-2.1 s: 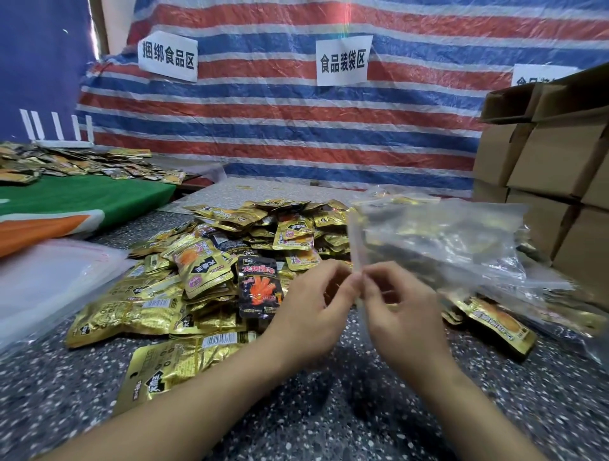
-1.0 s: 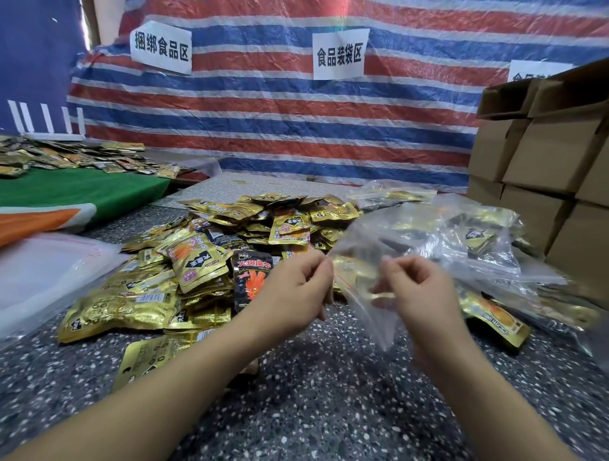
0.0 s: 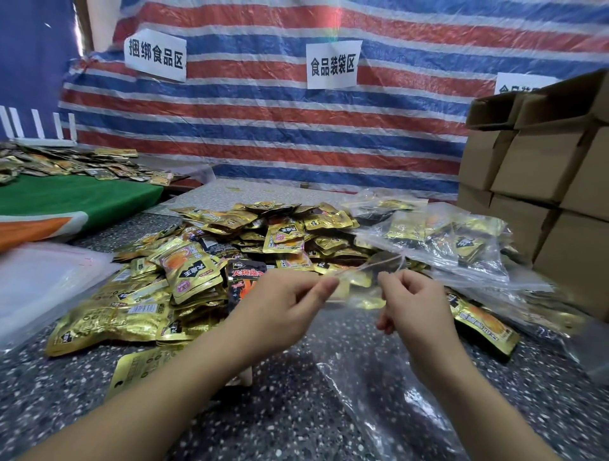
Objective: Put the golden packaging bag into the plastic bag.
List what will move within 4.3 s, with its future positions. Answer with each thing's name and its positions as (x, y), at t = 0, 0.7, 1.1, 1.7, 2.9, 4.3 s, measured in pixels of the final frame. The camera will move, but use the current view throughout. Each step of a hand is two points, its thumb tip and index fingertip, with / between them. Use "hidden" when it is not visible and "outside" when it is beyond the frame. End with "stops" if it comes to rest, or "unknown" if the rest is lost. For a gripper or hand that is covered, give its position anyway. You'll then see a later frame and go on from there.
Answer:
clear zip plastic bag: (381, 356) (317, 365) (309, 372) (304, 370) (324, 358) (297, 375)
bunch of golden snack packets: (347, 288) (347, 288) (347, 288) (314, 275) (346, 221) (321, 298)
left hand: (339, 278)/(309, 315) (302, 281)/(275, 306) (300, 290)/(291, 306) (298, 291)/(292, 306) (294, 283)/(299, 296) (309, 268)/(296, 289)
right hand: (380, 273)/(382, 301) (330, 267)/(356, 287) (324, 289)/(348, 293) (316, 276)/(341, 289) (382, 214)/(372, 210) (323, 290)/(322, 292)

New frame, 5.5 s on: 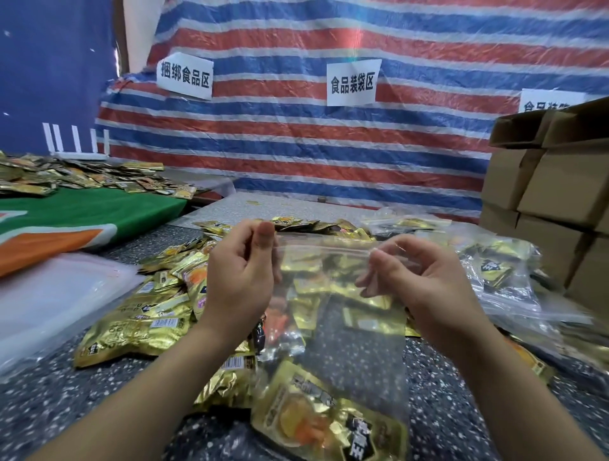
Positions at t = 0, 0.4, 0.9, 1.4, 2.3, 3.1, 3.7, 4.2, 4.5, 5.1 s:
clear zip plastic bag: (335, 347) (347, 362) (338, 368) (338, 376) (327, 377) (335, 379) (330, 388) (329, 391) (332, 388) (330, 382)
bunch of golden snack packets with pink marks: (303, 252) (303, 252) (303, 252) (303, 252) (297, 256) (319, 252) (335, 265) (343, 265) (387, 251) (364, 282)
left hand: (268, 224)/(279, 254) (316, 258)/(308, 283) (311, 277)/(304, 298) (324, 302)/(324, 304) (318, 300)/(317, 303) (317, 283)/(306, 313) (331, 287)/(308, 314) (321, 267)/(307, 299) (332, 322)/(329, 289) (312, 290)/(309, 294)
right hand: (371, 257)/(366, 265) (401, 249)/(392, 297) (358, 303)/(364, 308) (350, 238)/(352, 247) (296, 242)/(317, 244) (322, 260)/(320, 259) (341, 258)/(336, 262) (345, 269)/(334, 266) (388, 253)/(378, 246) (362, 278)/(358, 262)

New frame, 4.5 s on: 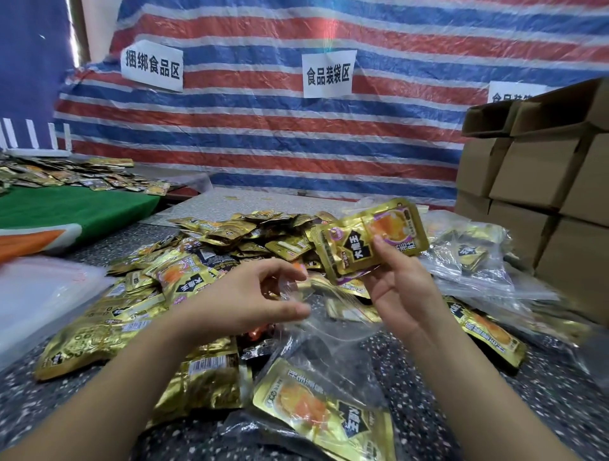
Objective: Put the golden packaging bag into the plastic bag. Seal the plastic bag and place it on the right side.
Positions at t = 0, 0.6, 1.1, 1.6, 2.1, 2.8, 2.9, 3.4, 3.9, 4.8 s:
clear zip plastic bag: (319, 380) (317, 374) (316, 375) (321, 377) (325, 383) (314, 367) (315, 362) (314, 321) (316, 280) (340, 294)
bunch of golden snack packets: (324, 412) (322, 411) (323, 411) (325, 415) (325, 422) (316, 422) (315, 422) (300, 387) (317, 349) (336, 364)
bunch of golden snack packets with pink marks: (369, 239) (347, 271) (334, 294) (348, 313) (347, 348) (319, 340) (318, 339) (327, 317) (317, 293) (346, 304)
left hand: (316, 313)/(312, 280) (295, 281)/(292, 286) (289, 267)/(292, 277) (302, 286)/(308, 290) (318, 290)/(314, 292) (300, 256)/(303, 255) (301, 253)/(293, 238) (286, 243)/(303, 260) (261, 220)/(290, 231) (287, 189)/(308, 213)
right hand: (369, 241)/(359, 234) (345, 267)/(340, 251) (336, 280)/(321, 268) (343, 295)/(337, 292) (328, 325)/(338, 336) (324, 291)/(341, 319) (332, 276)/(345, 304) (353, 232)/(362, 220) (351, 235)/(341, 260) (396, 218)/(380, 221)

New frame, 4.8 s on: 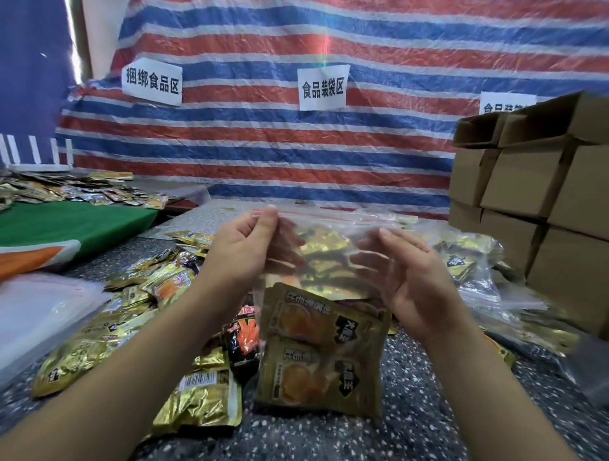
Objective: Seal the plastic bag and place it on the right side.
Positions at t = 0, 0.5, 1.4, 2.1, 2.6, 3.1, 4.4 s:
clear zip plastic bag: (325, 309) (363, 251) (368, 227) (359, 226) (347, 231) (338, 231) (293, 218)
bunch of golden snack packets: (321, 378) (301, 344) (313, 333) (322, 341) (313, 340) (305, 343) (256, 318)
bunch of golden snack packets with pink marks: (325, 321) (333, 300) (344, 301) (352, 310) (343, 307) (337, 305) (284, 272)
left hand: (274, 209)/(294, 231) (333, 152)/(353, 189) (338, 177)/(348, 196) (343, 174)/(344, 195) (341, 172)/(343, 194) (338, 169)/(341, 191) (256, 134)/(267, 155)
right hand: (378, 235)/(363, 238) (348, 169)/(361, 206) (351, 172)/(353, 202) (352, 174)/(354, 197) (340, 178)/(346, 198) (339, 178)/(346, 196) (364, 199)/(373, 214)

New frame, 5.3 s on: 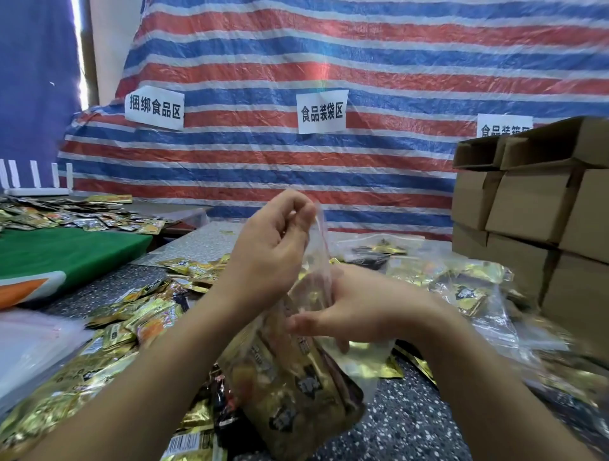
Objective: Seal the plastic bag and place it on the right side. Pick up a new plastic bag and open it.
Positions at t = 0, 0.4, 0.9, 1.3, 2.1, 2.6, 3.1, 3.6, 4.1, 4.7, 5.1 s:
clear zip plastic bag: (300, 342) (368, 241) (412, 257) (394, 248) stops
bunch of golden snack packets: (266, 399) (318, 241) hidden hidden hidden hidden hidden hidden hidden hidden hidden
bunch of golden snack packets with pink marks: (300, 366) (356, 246) hidden hidden hidden hidden hidden hidden hidden hidden hidden
left hand: (315, 205)/(313, 226) (286, 191)/(300, 194) (313, 212)/(319, 209) (306, 214)/(316, 234) (313, 218)/(315, 252) (319, 224)/(314, 267) (322, 273)/(317, 303) (295, 344)/(294, 365) (199, 269)/(199, 281) (36, 354)/(23, 367) (16, 346)/(13, 354)
right hand: (284, 325)/(292, 323) (374, 237)/(368, 242) (403, 253)/(391, 261) (406, 247)/(388, 263) (384, 269)/(379, 285) (384, 280)/(385, 312) (383, 321)/(379, 359) (368, 338)/(362, 394) (351, 350)/(350, 412) (343, 351)/(345, 411) (343, 354)/(348, 413)

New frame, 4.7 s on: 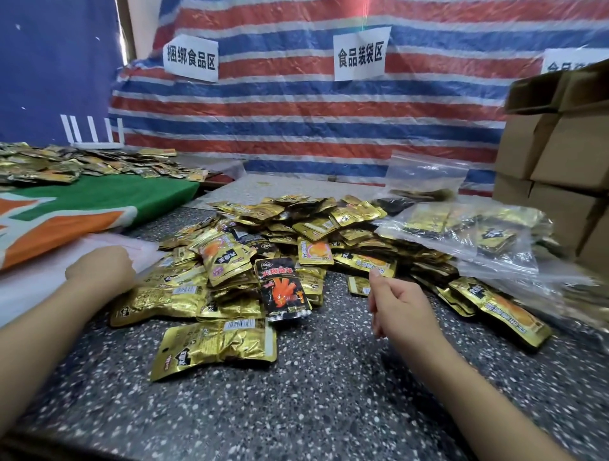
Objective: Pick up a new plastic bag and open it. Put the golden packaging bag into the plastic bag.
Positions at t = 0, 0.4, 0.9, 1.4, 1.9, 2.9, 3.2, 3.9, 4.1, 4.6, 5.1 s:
clear zip plastic bag: (62, 276) (64, 273) (252, 242) (355, 283) (449, 268) (435, 278) (431, 283) (414, 279) (414, 278) (402, 290) (355, 323)
left hand: (128, 264)/(120, 273) (116, 255)/(113, 261) (313, 200)/(323, 193) (380, 299)/(400, 284) (368, 275)/(370, 292) (377, 303)/(352, 305) (371, 303)/(371, 307) (351, 255)/(352, 236) (405, 327)/(390, 306) (338, 229)/(343, 264) (298, 213)/(299, 248)
right hand: (371, 267)/(370, 311) (371, 269)/(372, 315) (381, 268)/(375, 298) (407, 269)/(395, 296) (489, 243)/(473, 253) (361, 283)/(356, 290) (363, 291)/(358, 298) (422, 264)/(437, 286) (426, 266)/(442, 288) (458, 233)/(455, 221) (393, 265)/(389, 305)

